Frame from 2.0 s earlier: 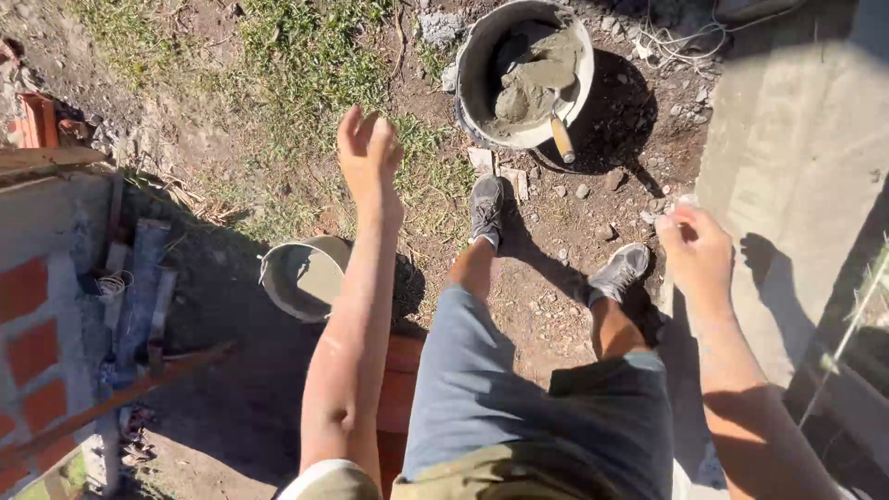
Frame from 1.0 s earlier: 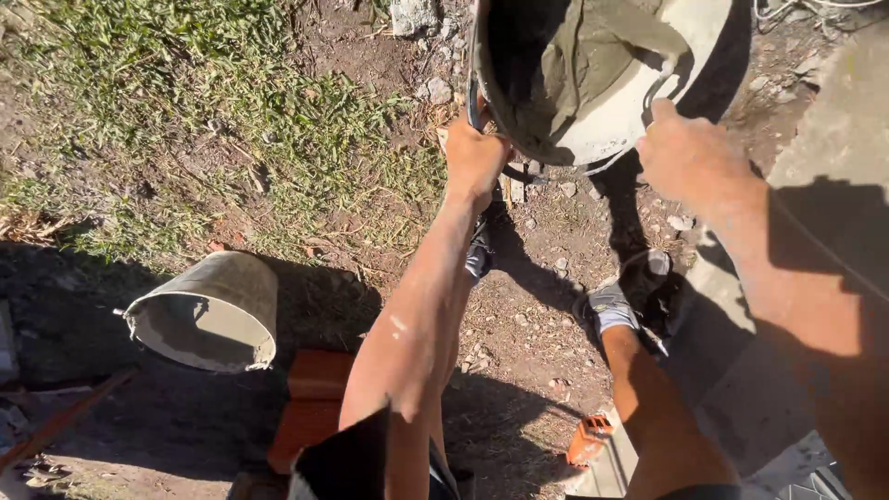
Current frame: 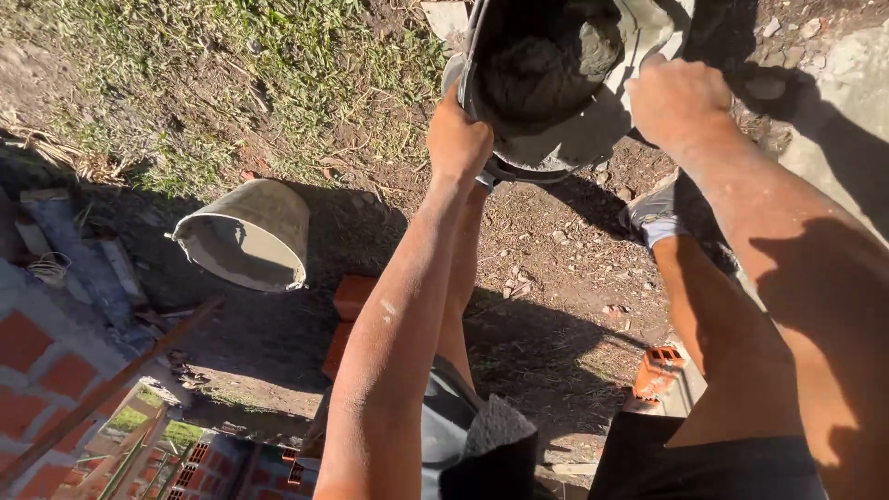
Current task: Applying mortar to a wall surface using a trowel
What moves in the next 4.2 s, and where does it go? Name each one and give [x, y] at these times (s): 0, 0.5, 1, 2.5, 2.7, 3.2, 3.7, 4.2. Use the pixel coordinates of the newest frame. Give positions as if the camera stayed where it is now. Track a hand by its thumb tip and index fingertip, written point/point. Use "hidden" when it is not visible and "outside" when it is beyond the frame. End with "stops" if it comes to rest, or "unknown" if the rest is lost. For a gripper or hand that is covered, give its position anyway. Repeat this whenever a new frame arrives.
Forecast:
bucket of thick mortar with black handle: [574, 76] [586, 62] [556, 53] [505, 85] [531, 92] stops
trowel with wooden handle: [636, 58] [622, 64] [658, 19] [630, 44] [602, 39] [643, 23] stops
left hand: [486, 116]/[480, 80] [479, 123]/[463, 76] [469, 140]/[456, 83] [492, 218]/[453, 157] [514, 335]/[485, 289] [499, 480]/[489, 437] outside outside
right hand: [633, 89]/[650, 102] [601, 110]/[623, 130] [652, 88]/[690, 58] [632, 71]/[652, 71] [602, 97]/[586, 65] [474, 226]/[476, 203] [408, 358]/[404, 339] [214, 469]/[215, 448]

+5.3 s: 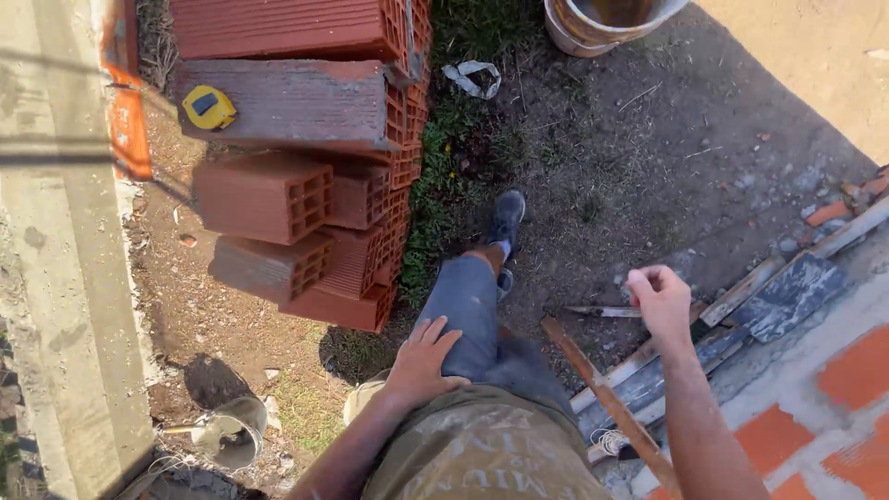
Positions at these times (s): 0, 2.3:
left hand: [468, 386]/[460, 340] [563, 409]/[561, 399]
right hand: [634, 277]/[632, 288] [222, 386]/[194, 384]

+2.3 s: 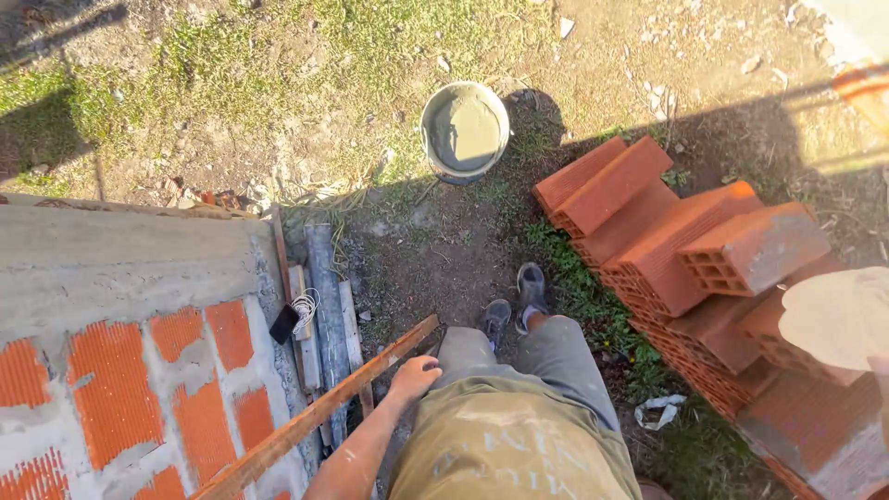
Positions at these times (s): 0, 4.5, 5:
translucent cut plastic bottle cup: [838, 319] hidden outside
left hand: [442, 370]/[440, 361] outside outside

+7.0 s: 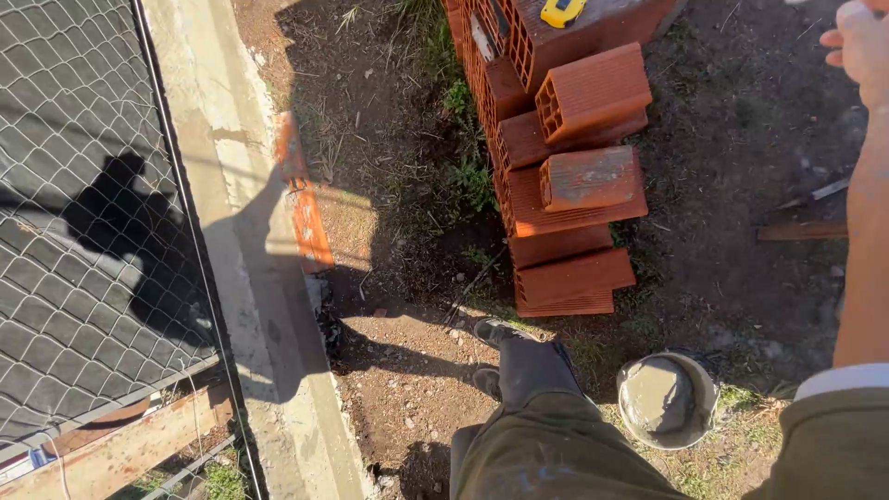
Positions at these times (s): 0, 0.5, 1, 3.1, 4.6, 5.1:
right hand: [850, 5]/outside [424, 359]/[428, 357] outside outside outside outside

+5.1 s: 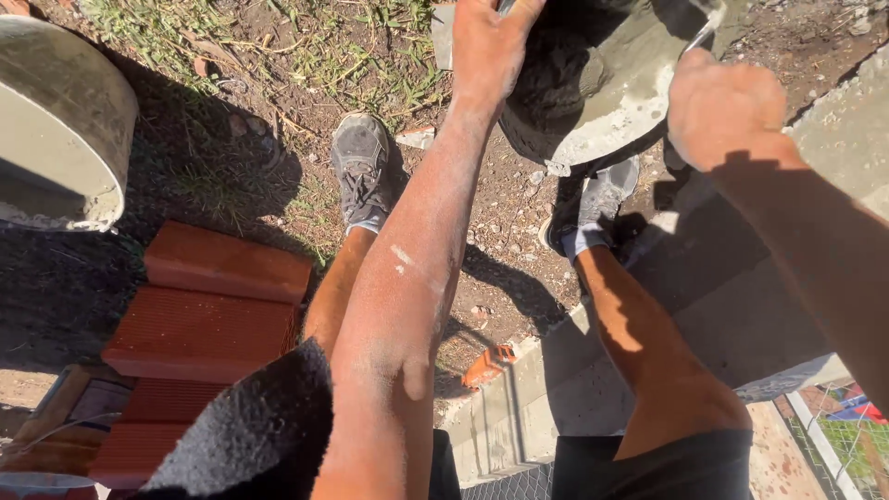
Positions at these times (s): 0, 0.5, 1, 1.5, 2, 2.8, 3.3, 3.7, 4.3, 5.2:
bucket of thick mortar with black handle: hidden [625, 72] [613, 60] [614, 58] [615, 57] [623, 47] [619, 61] [616, 57] [629, 58] [625, 8]
trowel with wooden handle: [704, 31] [752, 13] [625, 135] [682, 75] [630, 95] [774, 55] [677, 68] [635, 65] [661, 108] [643, 61]
right hand: [694, 106]/[729, 103] [788, 52]/[793, 58] [627, 172]/[620, 161] [718, 75]/[680, 94] [636, 156]/[647, 156] [733, 106]/[723, 95] [707, 131]/[704, 84] [676, 135]/[645, 95] [650, 146]/[671, 150] [623, 136]/[634, 100]

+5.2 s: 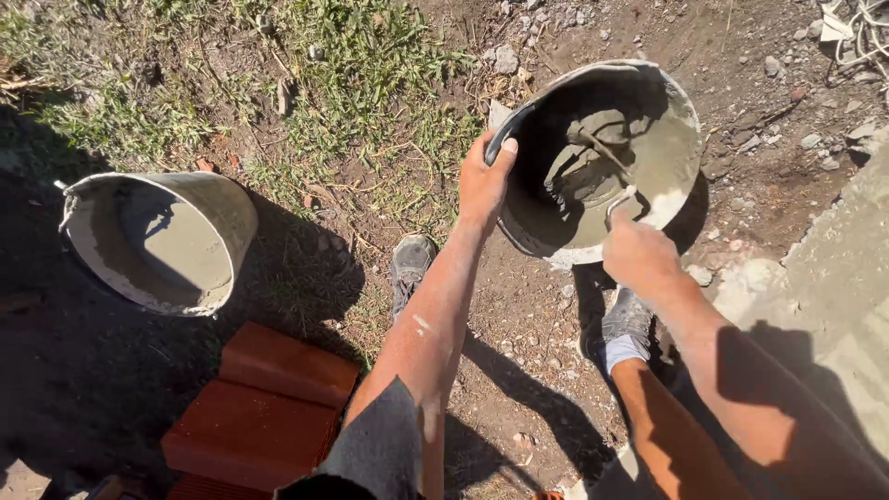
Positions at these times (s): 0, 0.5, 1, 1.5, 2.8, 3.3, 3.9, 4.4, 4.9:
bucket of thick mortar with black handle: [597, 162] [589, 174] [587, 182] [574, 164] [569, 192] [582, 179] [616, 186] [611, 192] [600, 186]
trowel with wooden handle: [622, 196] [652, 171] [677, 156] [655, 230] [611, 244] [621, 249] [697, 235] [593, 229] [584, 250]
left hand: [513, 145]/[500, 133] [486, 160]/[467, 137] [484, 169]/[470, 142] [474, 187]/[457, 164] [473, 182]/[465, 168] [479, 182]/[462, 175] [525, 231]/[513, 202] [512, 231]/[503, 201] [501, 234]/[495, 213]
right hand: [618, 250]/[624, 224] [652, 234]/[654, 213] [667, 222]/[681, 224] [643, 281]/[644, 268] [606, 290]/[619, 264] [610, 294]/[609, 294] [595, 276]/[596, 274] [579, 241]/[585, 263] [596, 262]/[584, 288]

